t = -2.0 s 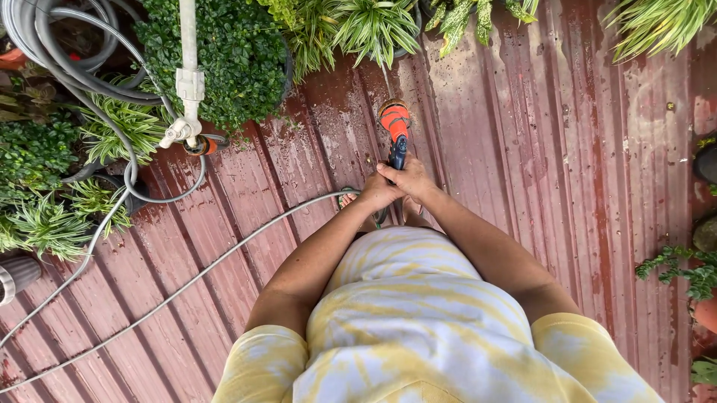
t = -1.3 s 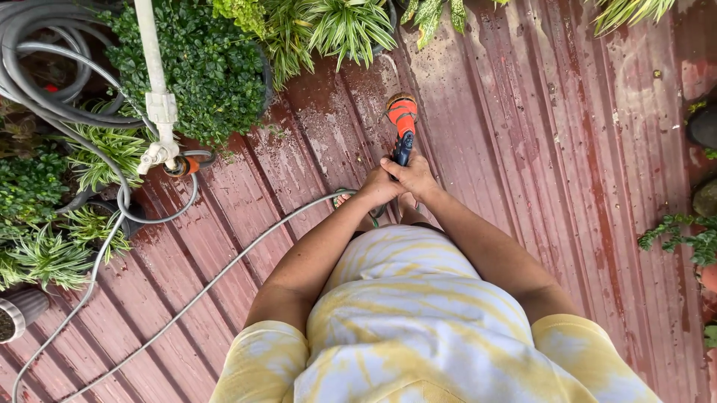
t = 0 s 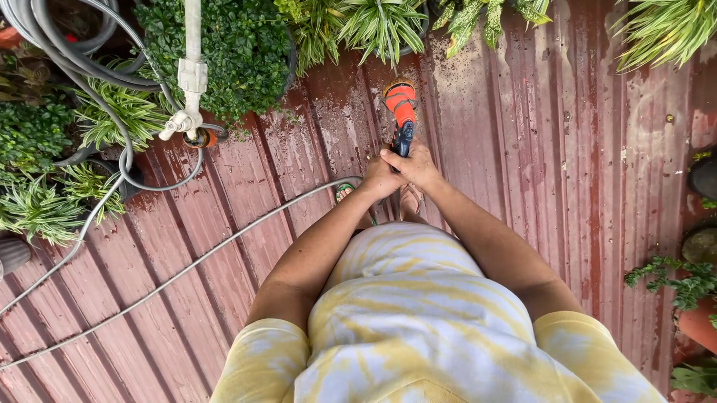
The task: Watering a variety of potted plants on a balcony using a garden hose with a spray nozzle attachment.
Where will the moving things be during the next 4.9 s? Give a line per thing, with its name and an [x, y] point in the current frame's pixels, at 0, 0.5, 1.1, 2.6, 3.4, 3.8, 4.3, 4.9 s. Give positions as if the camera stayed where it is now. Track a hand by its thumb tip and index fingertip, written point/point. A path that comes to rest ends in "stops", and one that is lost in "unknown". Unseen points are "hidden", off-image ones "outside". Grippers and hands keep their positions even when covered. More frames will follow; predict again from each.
orange and black hose spray nozzle: [402, 113] [405, 124] [417, 123] [362, 125] [359, 115] [422, 114] [462, 124] [453, 123]
left hand: [414, 177]/[399, 159] [418, 182]/[403, 165] [424, 183]/[408, 162] [394, 179]/[369, 157] [387, 174]/[368, 155] [416, 182]/[405, 151] [439, 192]/[435, 158] [435, 193]/[427, 161]
right hand: [385, 150]/[396, 144] [387, 160]/[399, 156] [395, 159]/[407, 157] [357, 168]/[370, 155] [350, 161]/[366, 150] [390, 148]/[406, 143] [420, 149]/[435, 148] [414, 149]/[427, 148]

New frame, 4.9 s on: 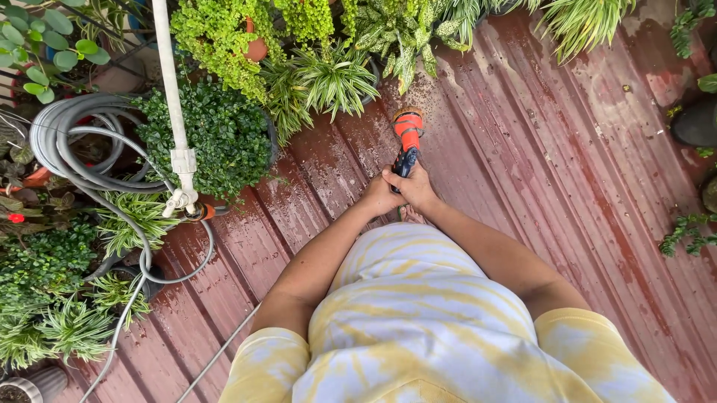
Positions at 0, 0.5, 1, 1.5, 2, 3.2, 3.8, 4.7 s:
orange and black hose spray nozzle: [409, 139] [409, 141] [408, 144] [407, 144] [408, 142] [410, 130] [413, 123] [386, 133]
left hand: [412, 201]/[398, 176] [411, 203]/[398, 180] [410, 205]/[396, 181] [409, 206]/[396, 181] [409, 204]/[396, 180] [411, 193]/[403, 177] [417, 186]/[405, 168] [399, 195]/[383, 172]
right hand: [385, 170]/[396, 167] [387, 173]/[399, 170] [385, 176]/[397, 172] [384, 175]/[396, 172] [385, 174]/[396, 171] [385, 158]/[397, 160] [392, 155]/[401, 159] [368, 165]/[377, 162]

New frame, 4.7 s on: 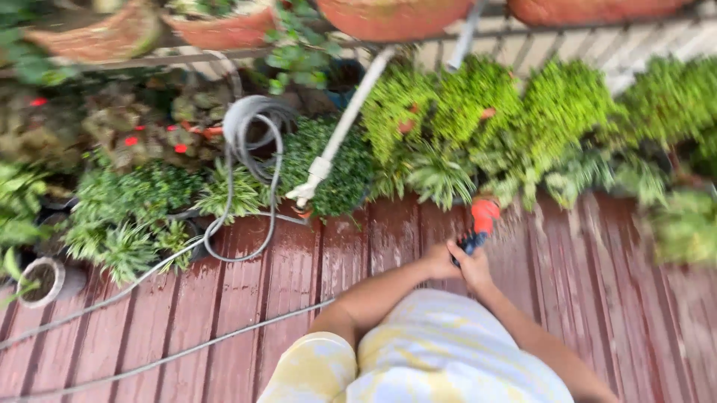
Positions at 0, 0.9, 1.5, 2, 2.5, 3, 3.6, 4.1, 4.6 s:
orange and black hose spray nozzle: [481, 223] [497, 231] [487, 234] [493, 236] [482, 228] [478, 228] [483, 223] [475, 230] [486, 240]
left hand: [470, 275]/[462, 251] [473, 278]/[471, 253] [467, 282]/[462, 259] [467, 284]/[465, 261] [462, 279]/[457, 258] [458, 275]/[458, 264] [457, 265]/[456, 254] [453, 273]/[450, 264] [464, 289]/[462, 264]

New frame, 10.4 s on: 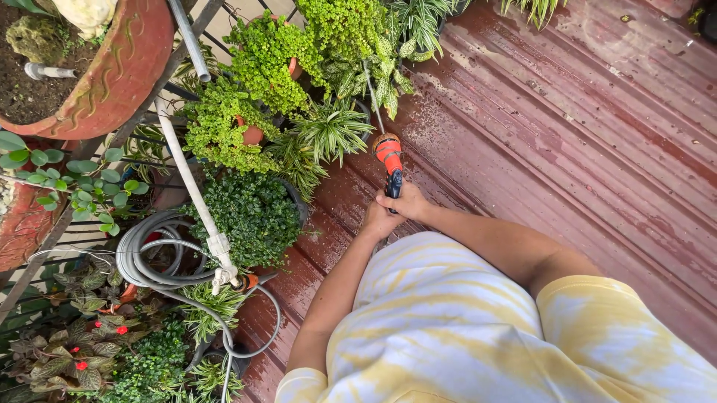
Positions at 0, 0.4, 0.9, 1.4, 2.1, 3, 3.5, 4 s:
orange and black hose spray nozzle: [391, 161] [388, 161] [385, 159] [372, 162] [363, 164] [362, 166] [360, 169] [355, 170]
left hand: [419, 229]/[407, 208] [414, 218]/[400, 198] [405, 210]/[398, 202] [393, 215]/[386, 207] [386, 217]/[377, 209] [386, 220]/[377, 214] [384, 222]/[374, 215] [381, 222]/[372, 216]
right hand: [378, 198]/[391, 191] [377, 195]/[390, 189] [378, 191]/[390, 192] [369, 193]/[382, 194] [362, 196]/[375, 196] [361, 198]/[375, 197] stops

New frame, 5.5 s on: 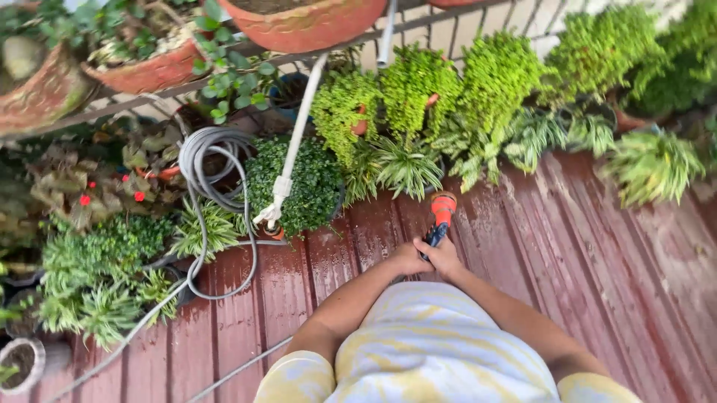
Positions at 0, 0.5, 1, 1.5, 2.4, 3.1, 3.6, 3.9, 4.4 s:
orange and black hose spray nozzle: [441, 217] [408, 213] [389, 216] [393, 217] [382, 223] [385, 221] [381, 235] [390, 225] [395, 225]
left hand: [438, 272]/[427, 249] [411, 266]/[401, 251] [399, 269]/[390, 258] [402, 273]/[394, 261] [393, 278]/[386, 267] [396, 275]/[391, 268] [368, 378]/[382, 315] [400, 281]/[392, 265] [404, 278]/[395, 267]
right hand: [413, 242]/[423, 244] [389, 239]/[406, 242] [375, 246]/[391, 249] [378, 246]/[389, 250] [370, 250]/[381, 247] [375, 249]/[388, 255] [377, 252]/[385, 248] [377, 254]/[392, 256] [382, 253]/[397, 258]

